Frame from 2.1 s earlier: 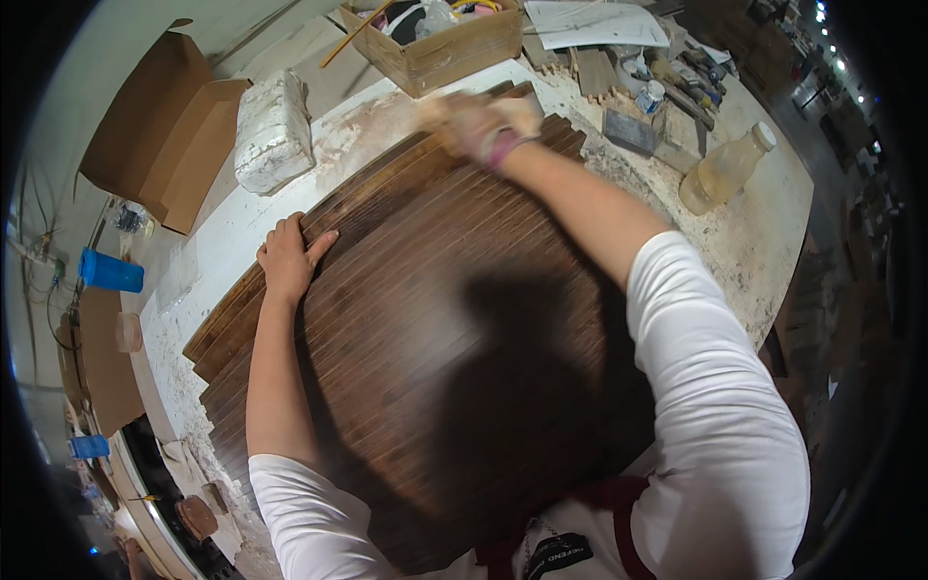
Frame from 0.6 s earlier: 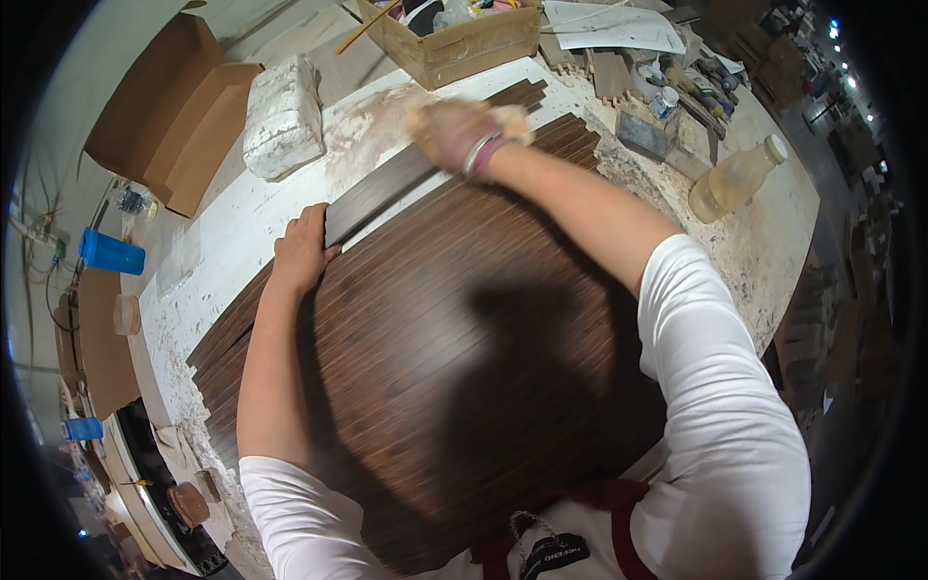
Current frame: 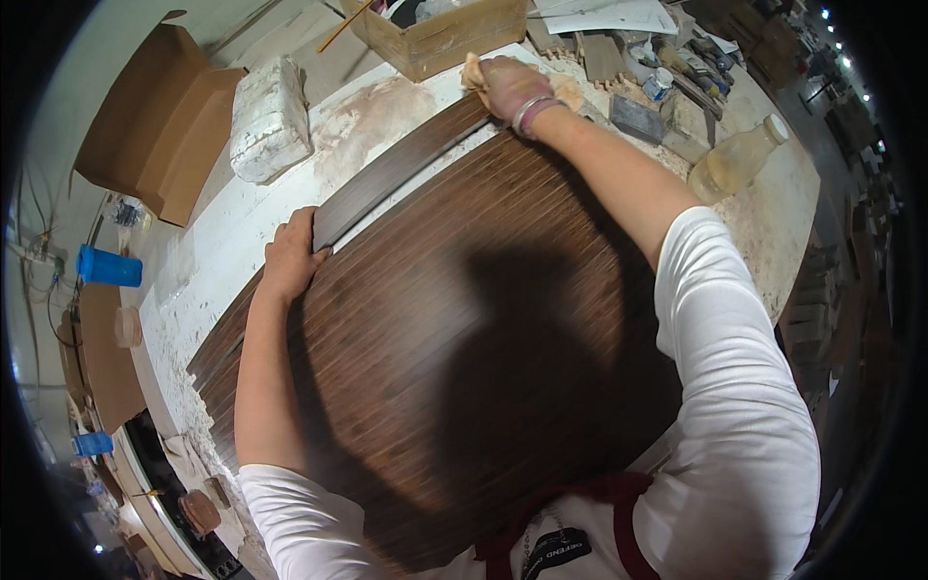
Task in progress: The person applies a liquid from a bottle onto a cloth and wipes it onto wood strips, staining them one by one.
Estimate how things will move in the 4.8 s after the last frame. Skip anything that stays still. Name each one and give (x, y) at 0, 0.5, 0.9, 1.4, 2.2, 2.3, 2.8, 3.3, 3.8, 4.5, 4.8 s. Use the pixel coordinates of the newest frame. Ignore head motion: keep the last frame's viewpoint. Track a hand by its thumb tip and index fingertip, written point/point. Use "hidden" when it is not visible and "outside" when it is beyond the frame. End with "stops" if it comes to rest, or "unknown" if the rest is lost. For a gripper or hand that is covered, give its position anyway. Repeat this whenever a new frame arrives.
stained peach cloth: (500, 83) (491, 108) (510, 75) (463, 98) (472, 110) (447, 130) (414, 153) (389, 174) (457, 112) (408, 156) (597, 63)
small bunch of dark wood strips: (370, 188) (366, 188) (363, 192) (344, 210) (347, 207) (347, 208) (343, 212) (334, 222) (332, 224) (328, 227) (348, 201)
right hand: (469, 93)/(477, 84) (426, 99)/(437, 114) (476, 64)/(478, 81) (441, 94)/(451, 101) (417, 141)/(413, 128) (395, 159)/(392, 147) (366, 184)/(359, 167) (337, 200)/(332, 184) (429, 123)/(434, 97) (358, 176)/(365, 169) (581, 47)/(592, 46)

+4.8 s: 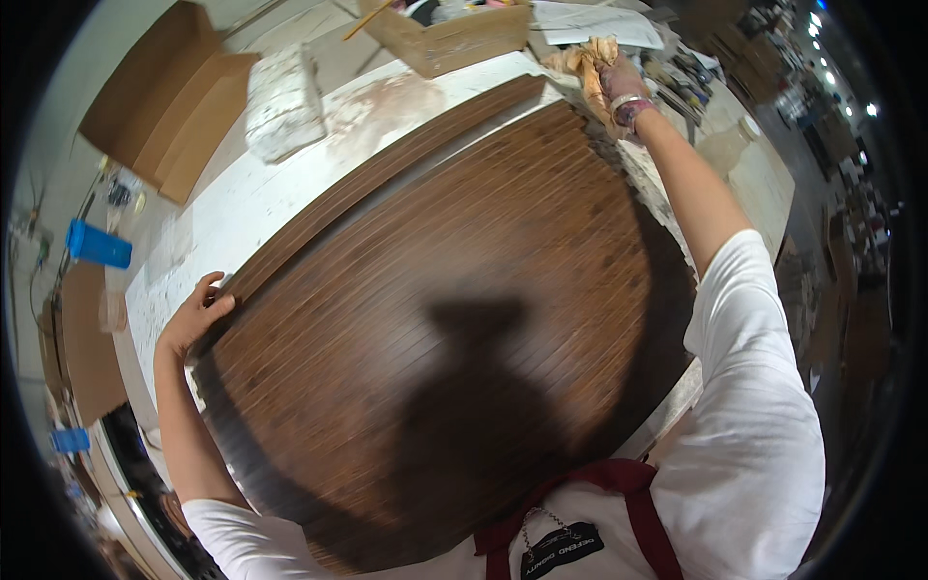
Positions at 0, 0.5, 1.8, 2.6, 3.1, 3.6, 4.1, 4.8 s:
stained peach cloth: (592, 72) (582, 100) (593, 101) (734, 424) (723, 288) (738, 281) stops
small bunch of dark wood strips: (355, 186) (379, 184) (337, 211) hidden hidden hidden hidden hidden
wide row of dark wood strips: (450, 319) (450, 319) (420, 333) (438, 340) (438, 340) (424, 328) (438, 329) (406, 287)
left hand: (233, 301)/(226, 277) (298, 233)/(297, 229) (174, 399)/(201, 373) (238, 484)/(239, 475) outside/(285, 566) (302, 569)/(298, 547) (297, 553)/(288, 540) (271, 518)/(265, 511)
right hand: (580, 56)/(588, 56) (578, 88)/(573, 94) (609, 102)/(601, 96) (747, 370)/(732, 344) (740, 256)/(740, 241) (697, 250)/(681, 237) (683, 265)/(673, 247) (695, 252)/(695, 234)

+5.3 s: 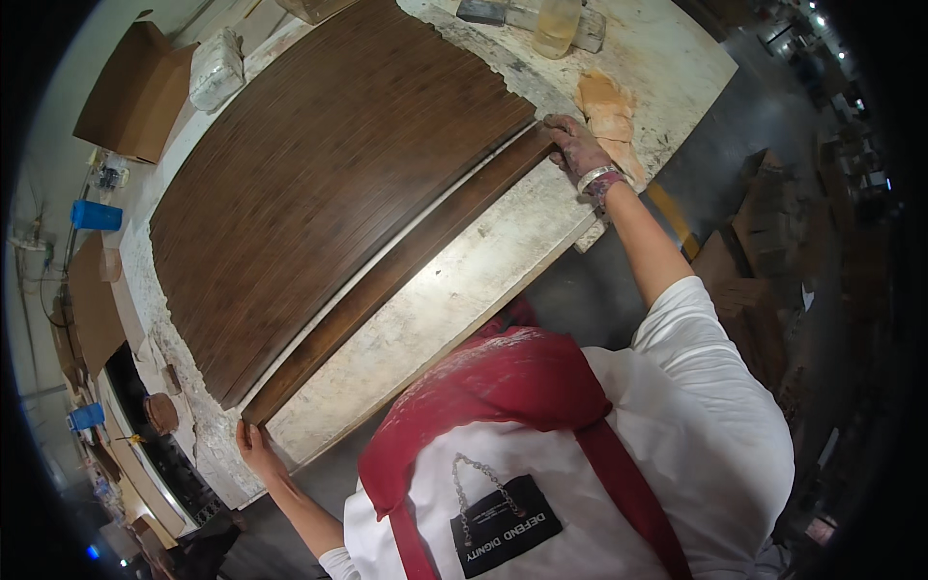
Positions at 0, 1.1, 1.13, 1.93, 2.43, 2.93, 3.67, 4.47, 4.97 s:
stained peach cloth: (610, 119) (610, 119) (610, 119) (610, 119) (610, 118) (304, 390) (293, 412) (380, 371) (287, 414)
glossy golden-brown wood strip: (392, 268) (397, 307) (399, 306) (404, 304) (425, 280) (400, 303) (388, 310) (353, 343) (360, 336)
left hand: (249, 426)/(240, 419) (262, 437)/(259, 432) (261, 433)/(262, 431) (243, 418)/(220, 414) (298, 426)/(271, 404) (315, 409)/(289, 386) (319, 407)/(293, 383) (291, 427)/(253, 405) (289, 434)/(259, 410)
right hand: (549, 130)/(543, 122) (593, 113)/(585, 121) (593, 115)/(586, 122) (572, 96)/(573, 71) (610, 91)/(615, 84) (309, 409)/(304, 404) (336, 392)/(331, 392) (450, 275)/(441, 250) (301, 423)/(305, 420)

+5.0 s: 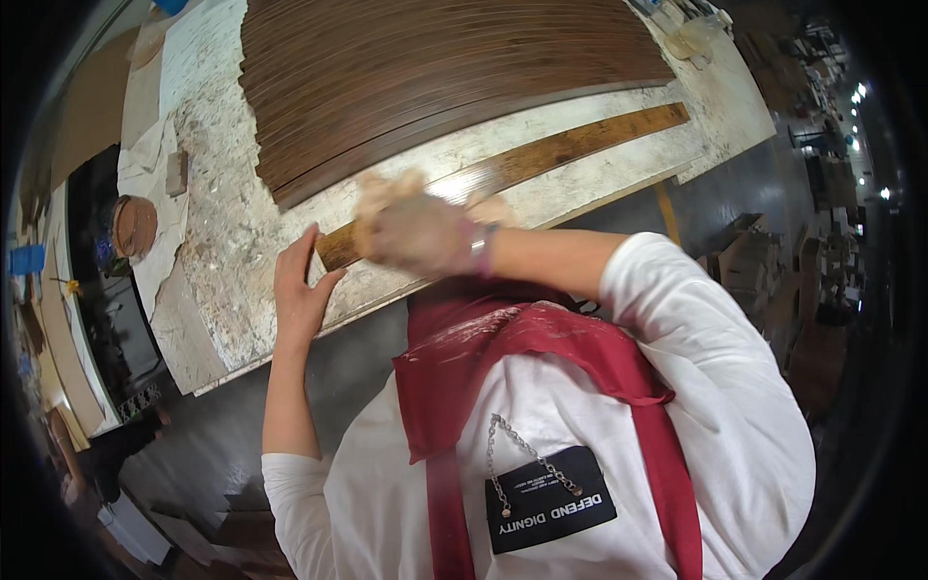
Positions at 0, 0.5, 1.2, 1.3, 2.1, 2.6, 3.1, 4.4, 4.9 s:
stained peach cloth: (413, 210) (512, 159) (696, 144) (695, 141) (653, 112) (619, 108) (465, 163) (339, 235) (645, 116)
glossy golden-brown wood strip: (508, 168) (544, 151) (574, 143) (574, 143) hidden hidden hidden hidden hidden
glossy golden-brown wood strip: hidden hidden (465, 125) (473, 124) (474, 174) (490, 197) (510, 169) (512, 160) (506, 151)
left hand: (337, 274)/(313, 226) (410, 241)/(394, 188) (440, 155)/(451, 116) (440, 152)/(453, 124) (476, 205)/(479, 151) (501, 198)/(497, 153) (358, 255)/(316, 201) (366, 245)/(295, 195) (333, 212)/(335, 198)
right hand: (386, 249)/(389, 248) (478, 186)/(474, 185) (661, 144)/(661, 137) (665, 140)/(660, 136) (596, 119)/(602, 121) (573, 145)/(574, 141) (455, 191)/(450, 184) (336, 255)/(337, 255) (652, 108)/(627, 93)

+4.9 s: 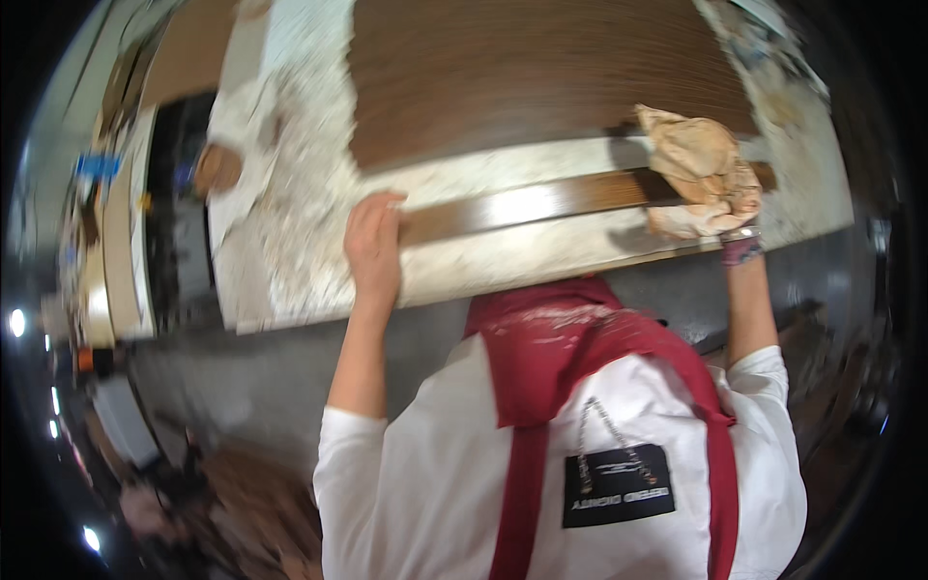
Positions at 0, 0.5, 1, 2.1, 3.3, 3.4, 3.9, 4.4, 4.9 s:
stained peach cloth: (699, 171) (778, 215) (790, 220) (782, 177) (393, 237) (383, 243) (401, 211) (609, 179) (736, 178)
glossy golden-brown wood strip: (573, 196) (573, 196) (573, 196) (573, 196) (570, 206) (556, 203) (561, 187) (555, 211) (564, 191)
left hand: (398, 211)/(403, 199) (739, 80)/(739, 74) (770, 87)/(764, 54) (766, 97)/(775, 71) (681, 203)/(674, 172) (682, 198)/(674, 168) (667, 197)/(661, 165) (500, 238)/(493, 190) (497, 223)/(498, 184)
right hand: (722, 158)/(701, 139) (797, 221)/(787, 205) (802, 234)/(795, 220) (790, 196)/(783, 185) (404, 249)/(396, 247) (391, 250)/(378, 248) (402, 181)/(383, 172) (620, 177)/(617, 168) (755, 176)/(755, 164)

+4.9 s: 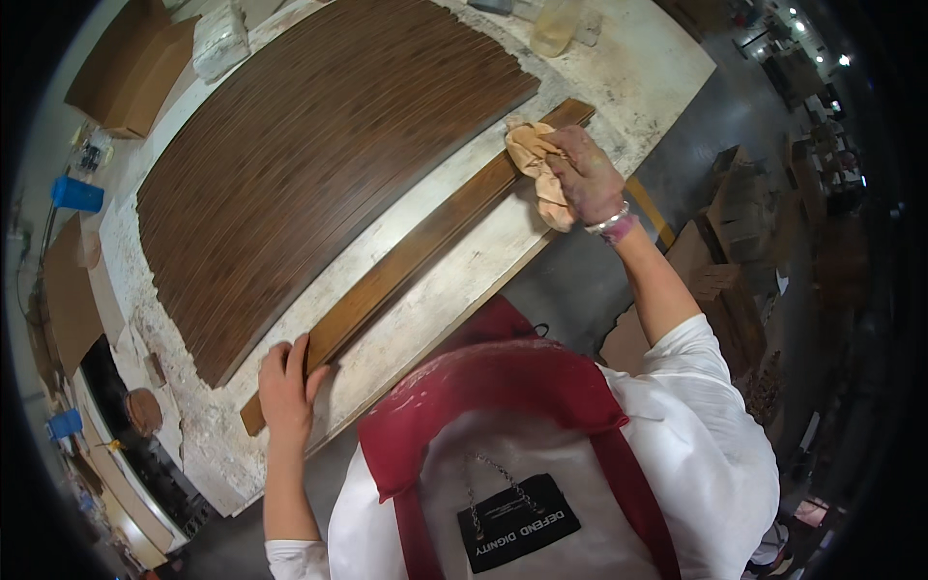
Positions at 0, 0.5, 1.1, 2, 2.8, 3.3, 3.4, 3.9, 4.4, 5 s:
stained peach cloth: (541, 167) (389, 283) (384, 266) (508, 177) (382, 296) (328, 335) (297, 382) (502, 167) (520, 156) (516, 157)
glossy golden-brown wood strip: (413, 252) (441, 228) (443, 223) (438, 245) (437, 238) (414, 260) (393, 282) (424, 255) (446, 232) (444, 230)
left hand: (323, 367)/(305, 337) (333, 340)/(329, 343) (351, 365)/(329, 327) (356, 364)/(337, 321) (357, 362)/(335, 317) (315, 395)/(256, 369) (313, 396)/(253, 372) (329, 386)/(292, 351) (392, 311)/(367, 277) (390, 313)/(366, 280)
right hand: (562, 149)/(558, 134) (393, 299)/(391, 289) (375, 285)/(377, 278) (515, 160)/(510, 158) (386, 287)/(387, 275) (320, 356)/(324, 355) (297, 407)/(289, 404) (499, 149)/(495, 154) (517, 141)/(519, 138) (522, 164)/(519, 156)

